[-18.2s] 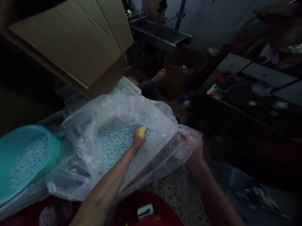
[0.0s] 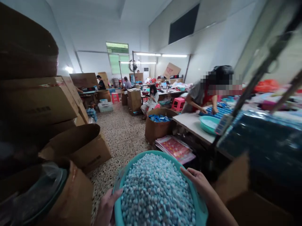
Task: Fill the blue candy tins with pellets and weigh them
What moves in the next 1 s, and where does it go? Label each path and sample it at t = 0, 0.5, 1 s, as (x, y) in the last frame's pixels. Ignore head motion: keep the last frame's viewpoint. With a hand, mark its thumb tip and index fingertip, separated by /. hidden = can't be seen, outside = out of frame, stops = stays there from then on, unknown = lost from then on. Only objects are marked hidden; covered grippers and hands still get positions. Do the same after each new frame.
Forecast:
teal plastic basin of pellets: (159, 196) (131, 111) (122, 96)
right hand: (180, 171)/(187, 180) (140, 105)/(142, 108) (127, 94)/(129, 96)

